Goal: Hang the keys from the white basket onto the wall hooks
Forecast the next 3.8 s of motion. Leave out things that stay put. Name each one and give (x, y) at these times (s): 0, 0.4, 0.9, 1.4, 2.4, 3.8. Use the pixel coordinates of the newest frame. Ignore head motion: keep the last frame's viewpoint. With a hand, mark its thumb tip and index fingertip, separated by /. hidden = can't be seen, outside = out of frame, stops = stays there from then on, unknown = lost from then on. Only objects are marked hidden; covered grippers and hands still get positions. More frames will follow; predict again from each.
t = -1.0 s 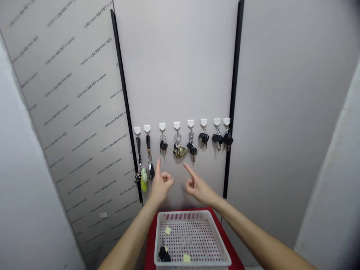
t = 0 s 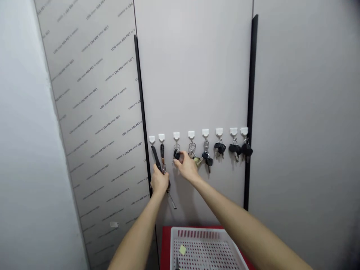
keychain with green charms and black strap: (156, 174) (154, 166) (193, 257) (183, 252) stops
key fob with leather strap: (164, 167) (162, 151) (206, 254) (217, 262) (217, 262) hidden
small black keys on ring: (177, 154) (177, 139) (198, 230) hidden hidden hidden
key bunch with brass charm: (195, 157) (195, 157) (195, 157) (193, 155) (198, 141) hidden
black keys with silver clip: (208, 158) (208, 158) (208, 158) (199, 154) (197, 177) hidden
bunch of black-headed keys: (220, 149) (220, 149) (220, 149) (220, 149) (220, 149) (230, 133)
bunch of black-headed keys: (235, 150) (235, 150) (235, 150) (235, 150) (235, 150) (236, 132)
left hand: (166, 171)/(161, 166) (156, 140)/(155, 140) (197, 235)/(203, 228) (198, 159)/(194, 156) (194, 123)/(197, 124) (228, 124)/(231, 127)
right hand: (176, 160)/(178, 154) (176, 136)/(174, 138) (204, 229)/(200, 230) (205, 155)/(203, 154) (199, 170)/(191, 169) (253, 128)/(242, 125)

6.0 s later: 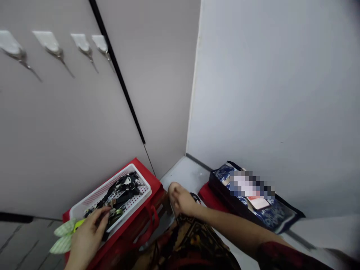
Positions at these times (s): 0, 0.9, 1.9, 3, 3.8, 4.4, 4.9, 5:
keychain with green charms and black strap: (70, 231) (70, 231) (70, 231) (77, 233) (64, 230) (63, 228) (34, 248) (20, 255)
left hand: (110, 215)/(110, 211) (72, 206)/(80, 208) outside/(22, 212) (72, 222)/(80, 220) (53, 221)/(59, 224) (42, 208)/(49, 206) (13, 210)/(26, 213) outside/(13, 212)

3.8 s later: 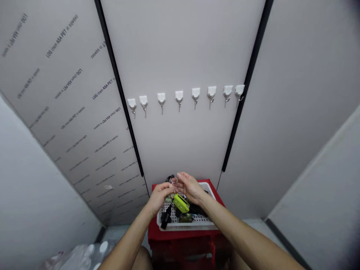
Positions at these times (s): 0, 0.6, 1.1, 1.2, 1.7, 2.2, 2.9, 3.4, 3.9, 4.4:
keychain with green charms and black strap: (177, 200) (175, 197) (167, 196) (165, 194) (145, 161) (144, 153) (140, 151) stops
key fob with leather strap: hidden hidden (188, 207) (188, 207) (188, 207) (188, 207) (188, 207) (191, 203) (184, 189) (167, 177)
left hand: (176, 189)/(177, 193) (172, 177)/(172, 178) (166, 169)/(166, 174) (163, 166)/(164, 170) (138, 129)/(138, 136) (132, 118)/(133, 128) (148, 158)/(148, 155) (185, 206)/(189, 205) (184, 191)/(184, 188) (169, 162)/(169, 159)
right hand: (179, 174)/(179, 176) (174, 183)/(174, 174) (163, 169)/(159, 163) (159, 163)/(156, 161) (134, 120)/(135, 128) unknown

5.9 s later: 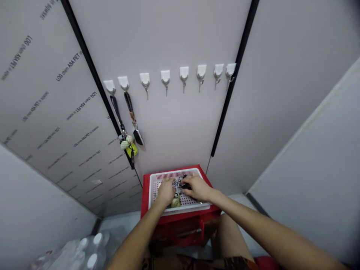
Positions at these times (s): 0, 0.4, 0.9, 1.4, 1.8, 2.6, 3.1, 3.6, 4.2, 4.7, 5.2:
key bunch with brass charm: (176, 201) (176, 201) (176, 201) (176, 201) (176, 201) (176, 201) (176, 201) (177, 198) (167, 180) (167, 127) (168, 108)
black keys with silver clip: (181, 184) (179, 186) (168, 176) (154, 150) (148, 114) stops
left hand: (173, 188)/(176, 181) (169, 186)/(172, 183) (167, 162)/(167, 160) (148, 139)/(147, 135) (147, 117)/(146, 104) (173, 189)/(175, 182) (174, 175)/(173, 177) (172, 201)/(177, 193) (167, 172)/(167, 173) (161, 116)/(162, 110) (164, 103)/(167, 92)
right hand: (183, 190)/(180, 184) (185, 188)/(184, 189) (170, 171)/(167, 170) (148, 134)/(149, 139) (143, 93)/(142, 97) (185, 185)/(180, 181) (182, 173)/(183, 176) (187, 180)/(184, 178) (169, 174)/(168, 175) (169, 108)/(169, 110) (169, 88)/(168, 89)

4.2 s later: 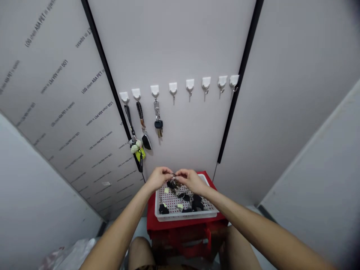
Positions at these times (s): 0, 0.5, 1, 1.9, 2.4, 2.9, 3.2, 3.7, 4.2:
small black keys on ring: hidden (184, 197) (184, 197) (185, 194) (184, 185) (191, 118) (190, 103) (190, 107) (190, 107)
key bunch with brass charm: (174, 184) (174, 133) (175, 115) stops
left hand: (174, 176)/(173, 177) (169, 124)/(170, 118) (172, 112)/(174, 102) (179, 197)/(182, 194) (183, 179)/(181, 179) (191, 123)/(192, 113) (192, 109)/(193, 98) (187, 179)/(189, 171) (193, 208)/(194, 199)
right hand: (176, 178)/(174, 179) (176, 116)/(177, 118) (176, 98)/(176, 99) (194, 198)/(190, 196) (184, 182)/(183, 186) (195, 111)/(195, 114) (195, 94)/(195, 97) (199, 174)/(195, 174) (200, 203)/(195, 198)

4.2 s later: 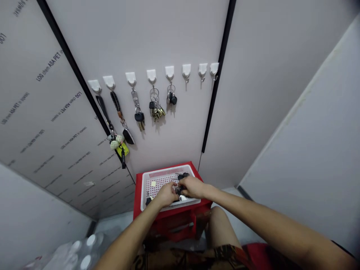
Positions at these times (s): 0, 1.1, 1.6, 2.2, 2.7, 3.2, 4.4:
bunch of black-headed keys: (179, 190) (172, 166) (187, 94) stops
bunch of black-headed keys: hidden (178, 187) (178, 187) (178, 187) (177, 188) (180, 189) (200, 97)
left hand: (177, 197)/(179, 189) (164, 166)/(164, 158) (182, 103)/(184, 90) (177, 136)/(180, 127) (173, 188)/(174, 185) (181, 185)/(184, 180) (191, 124)/(191, 116)
right hand: (184, 192)/(179, 188) (175, 162)/(176, 166) (191, 84)/(191, 88) (196, 105)/(192, 101) (180, 186)/(177, 185) (181, 179)/(179, 180) (209, 89)/(206, 86)

